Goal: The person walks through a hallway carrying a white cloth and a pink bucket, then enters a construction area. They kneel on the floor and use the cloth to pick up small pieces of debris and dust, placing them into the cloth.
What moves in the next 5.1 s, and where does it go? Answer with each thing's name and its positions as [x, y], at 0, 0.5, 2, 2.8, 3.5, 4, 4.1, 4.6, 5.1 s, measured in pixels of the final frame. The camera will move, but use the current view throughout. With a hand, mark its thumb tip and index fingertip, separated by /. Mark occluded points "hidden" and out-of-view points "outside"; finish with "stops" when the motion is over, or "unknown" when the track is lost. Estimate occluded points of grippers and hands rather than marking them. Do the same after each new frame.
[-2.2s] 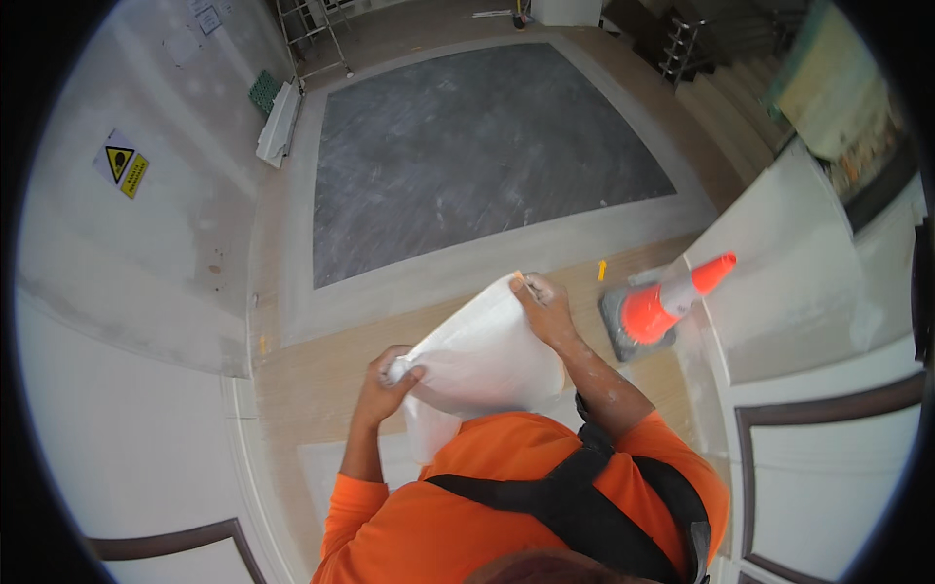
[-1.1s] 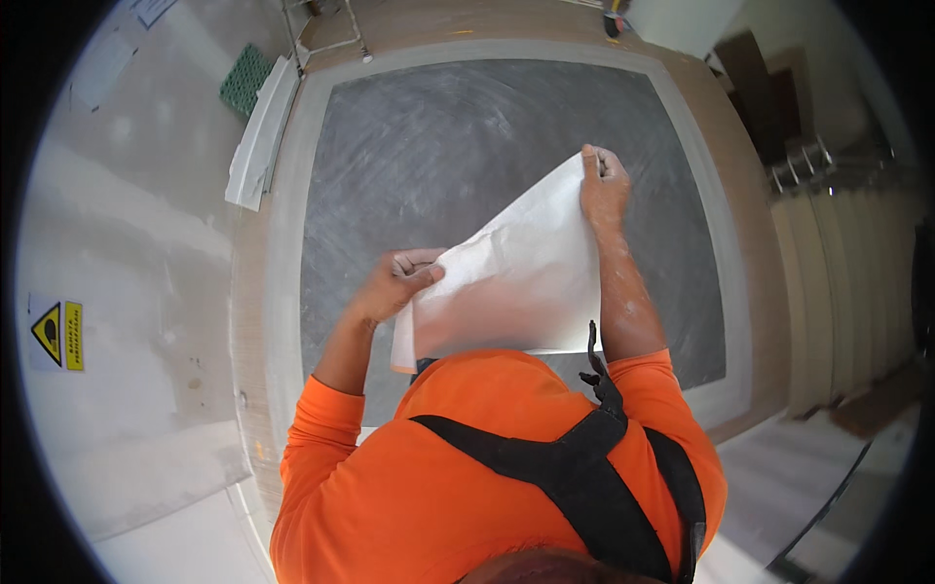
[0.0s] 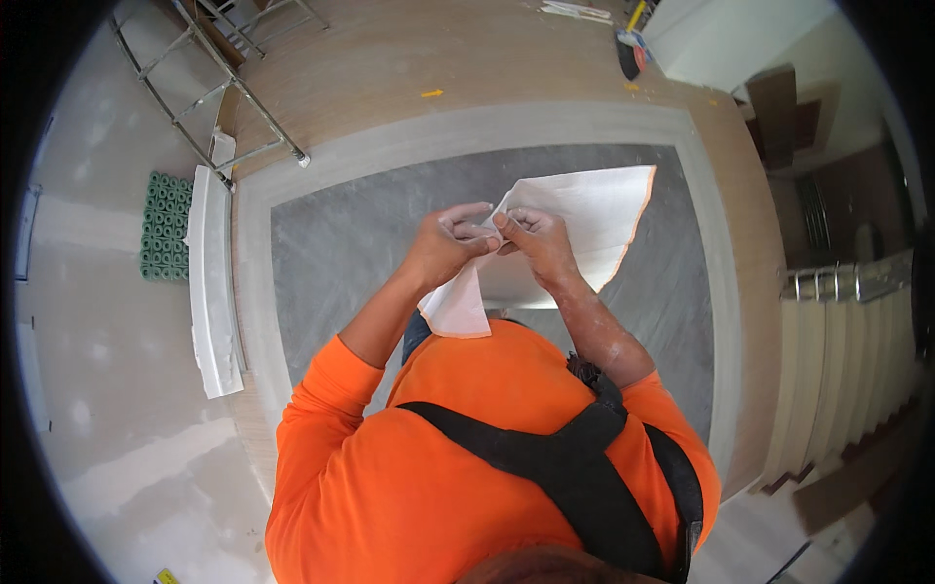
white woven sack: [544, 241] [498, 47] outside outside outside outside stops
left hand: [495, 243]/[487, 210] [458, 46]/[452, 39] outside outside outside outside stops
right hand: [500, 217]/[499, 228] [459, 35]/[458, 40] outside outside outside outside stops

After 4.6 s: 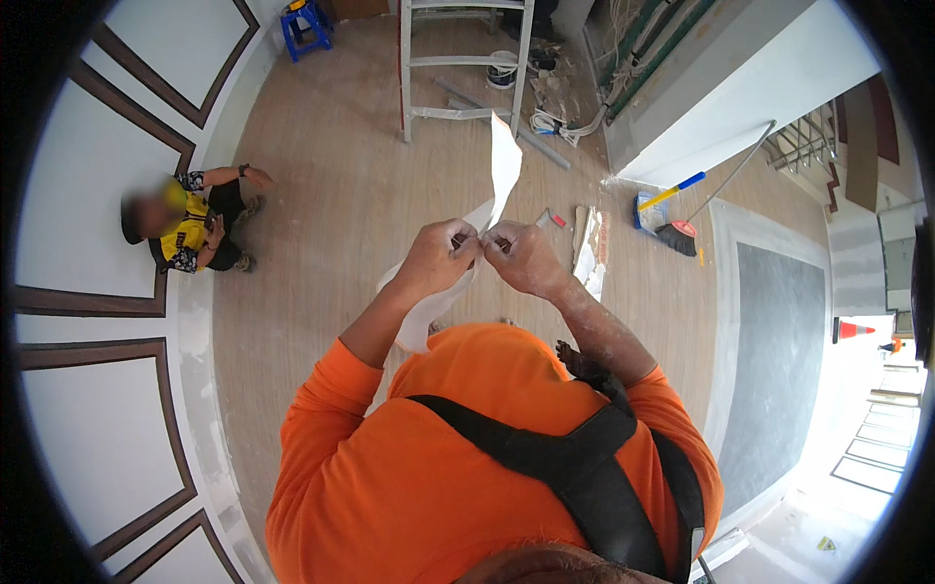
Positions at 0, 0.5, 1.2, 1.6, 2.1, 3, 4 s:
white woven sack: [479, 226] [482, 242] [472, 258] [463, 249] [470, 247] [502, 272] [478, 269]
left hand: [474, 243]/[473, 243] [477, 256]/[476, 254] [466, 268]/[457, 253] [456, 263]/[456, 268] [446, 303]/[462, 300] [472, 289]/[469, 296] [497, 289]/[501, 288]
right hand: [489, 244]/[491, 245] [494, 257]/[489, 263] [473, 276]/[467, 281] [474, 269]/[471, 255] [474, 195]/[469, 188] [528, 330]/[521, 324] [510, 283]/[511, 294]

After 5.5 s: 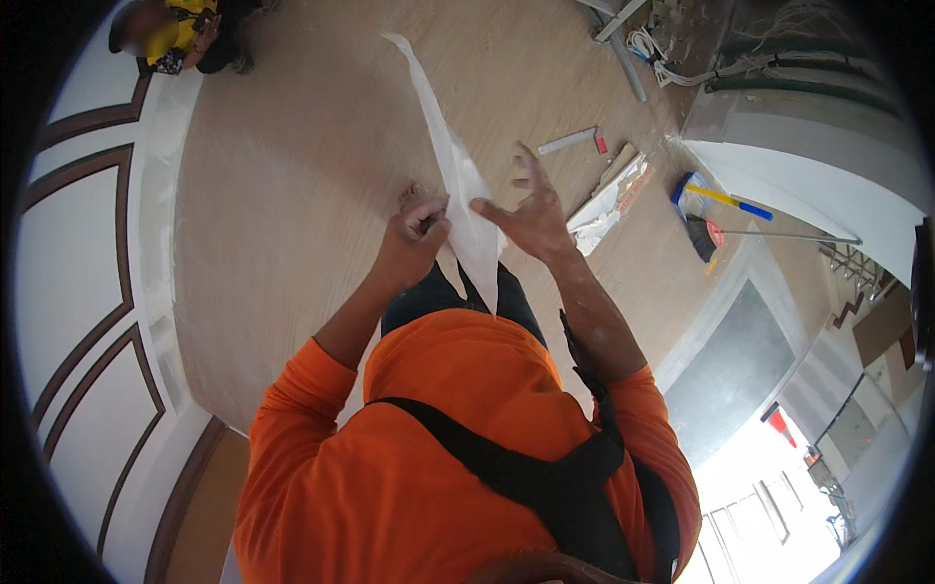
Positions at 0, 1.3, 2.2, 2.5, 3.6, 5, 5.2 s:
white woven sack: [465, 197] [455, 159] [485, 187] [486, 207] [510, 155] [529, 150] [510, 114]
left hand: [442, 222]/[448, 206] [335, 132]/[332, 121] [413, 188]/[416, 180] [381, 183]/[375, 140] [461, 111]/[498, 120] [445, 116]/[403, 64] [438, 125]/[449, 109]
right hand: [485, 196]/[523, 152] [583, 157]/[584, 143] [545, 152]/[542, 136] [524, 250]/[511, 246] [589, 189]/[587, 184] [591, 155]/[572, 171] [571, 170]/[562, 172]

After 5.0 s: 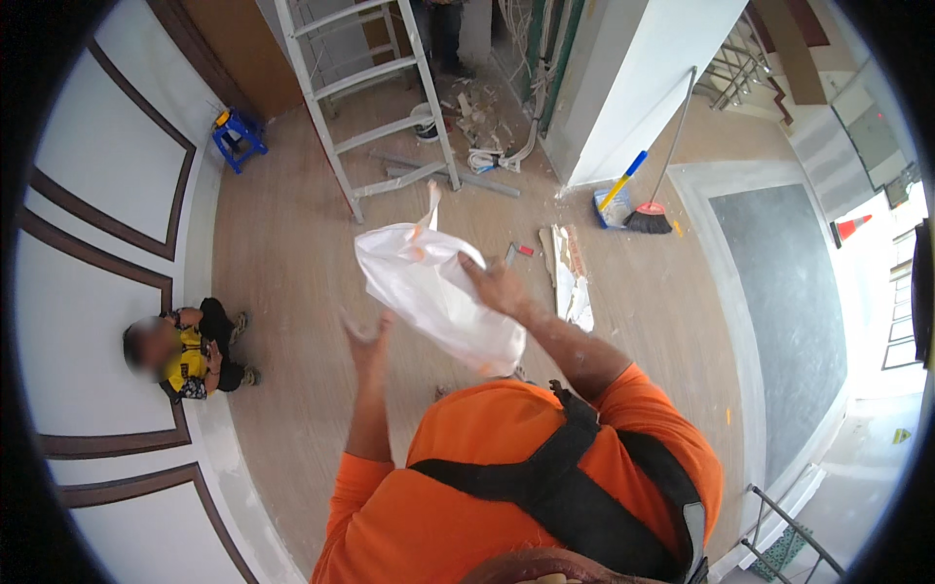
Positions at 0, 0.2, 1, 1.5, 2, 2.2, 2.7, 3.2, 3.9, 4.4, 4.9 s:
white woven sack: [435, 292] [417, 285] [430, 279] [375, 357] [410, 349] [440, 312] [488, 291] [463, 237] [464, 237] [444, 242] [451, 252]
left hand: [387, 312]/[350, 303] [392, 321]/[395, 310] [355, 313]/[379, 302] [355, 372]/[361, 371] [428, 380]/[430, 409] [461, 352]/[457, 375] [470, 338]/[463, 353] [444, 265]/[434, 262] [442, 214]/[429, 222] [410, 236]/[400, 229] [433, 234]/[418, 229]
right hand: [456, 264]/[472, 281] [455, 280]/[470, 287] [453, 280]/[484, 249] [474, 391]/[476, 385] [503, 393]/[504, 390] [520, 363]/[519, 363] [540, 335]/[538, 338] [532, 300]/[529, 302] [566, 288]/[584, 287] [563, 277]/[591, 270] [563, 274]/[584, 264]

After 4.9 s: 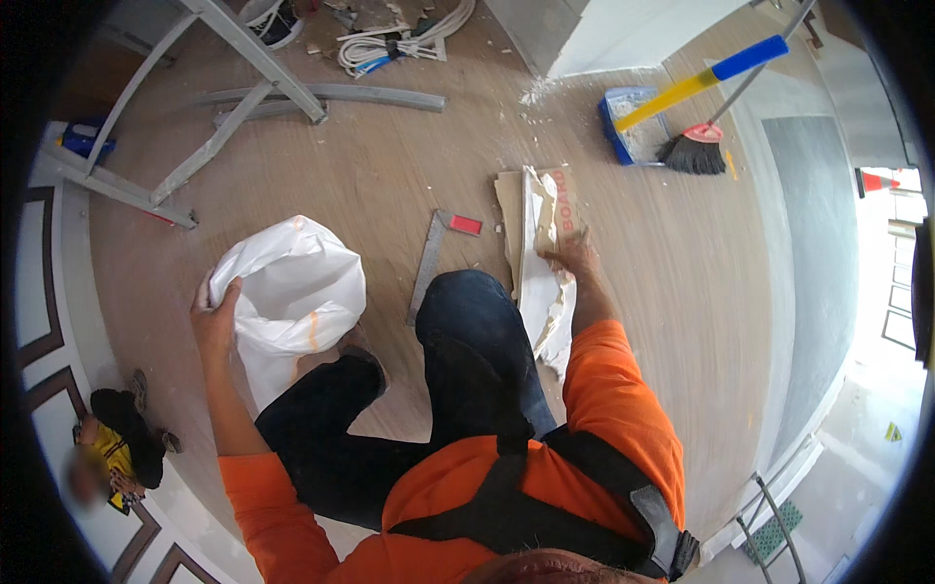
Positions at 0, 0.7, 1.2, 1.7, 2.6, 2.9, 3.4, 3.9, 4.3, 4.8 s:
white woven sack: [288, 296] [310, 293] [332, 244] [342, 229] [362, 169] [419, 229] [409, 253] [365, 291] [401, 303] [392, 312]
bunch of broken gypsum board pieces: [541, 263] [565, 263] [531, 243] [517, 247] [561, 250] [560, 287] [524, 297] [474, 276] [502, 305] [470, 322]
left hand: [234, 282]/[214, 272] [271, 271]/[246, 252] [268, 223]/[256, 231] [303, 201]/[281, 206] [445, 218]/[416, 197] [522, 241]/[504, 220] [400, 185]/[398, 179] [327, 221]/[361, 190] [441, 249]/[413, 221] [432, 271]/[406, 241]
right hand: [541, 255]/[579, 228] [567, 228]/[573, 208] [532, 215]/[523, 183] [520, 228]/[509, 194] [510, 207]/[506, 196] [480, 195]/[479, 195] [534, 186]/[516, 180] [526, 272]/[520, 254] [514, 292]/[505, 264] [508, 312]/[492, 300]

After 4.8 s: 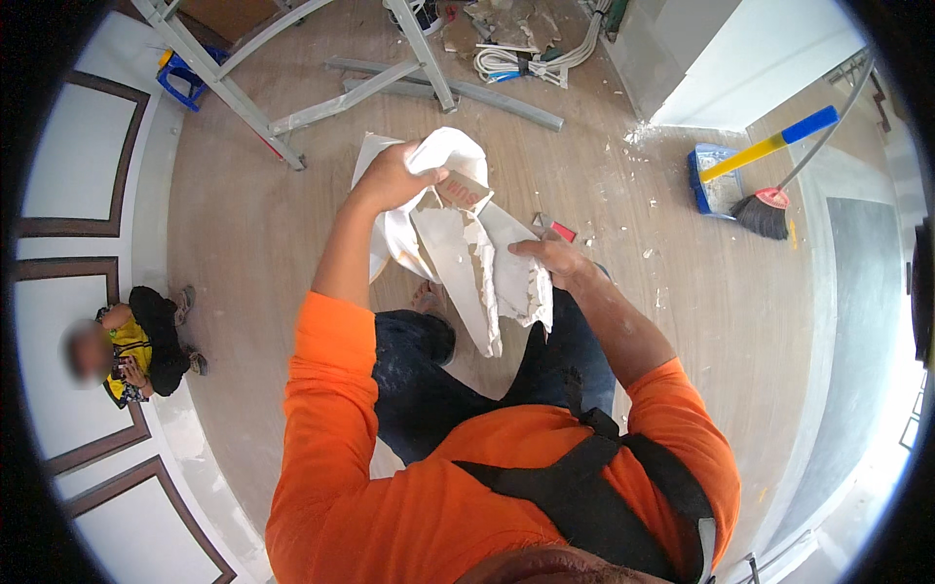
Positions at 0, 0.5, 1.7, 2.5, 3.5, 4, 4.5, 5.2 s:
white woven sack: [409, 204] [387, 163] [425, 184] [381, 211] [368, 208] [338, 218] [321, 188] [310, 212]
bunch of broken gypsum board pieces: [479, 260] [454, 252] [471, 232] [395, 216] [387, 208] [371, 221] [350, 164] hidden
metal try square with red handle: [549, 226] [549, 226] [549, 226] [549, 226] [549, 226] [549, 226] [549, 226] [504, 200]
left hand: [448, 175]/[439, 157] [446, 219]/[440, 185] [378, 220]/[327, 171] [308, 168]/[320, 189] [314, 175]/[322, 193] [266, 180]/[291, 177] [231, 192]/[252, 181] [224, 200]/[239, 200]
right hand: [511, 249]/[504, 244] [486, 232]/[475, 219] [491, 218]/[488, 203] [435, 208]/[445, 204] [441, 186]/[433, 199] [428, 210]/[432, 219] [479, 209]/[486, 216] [501, 220]/[509, 224]

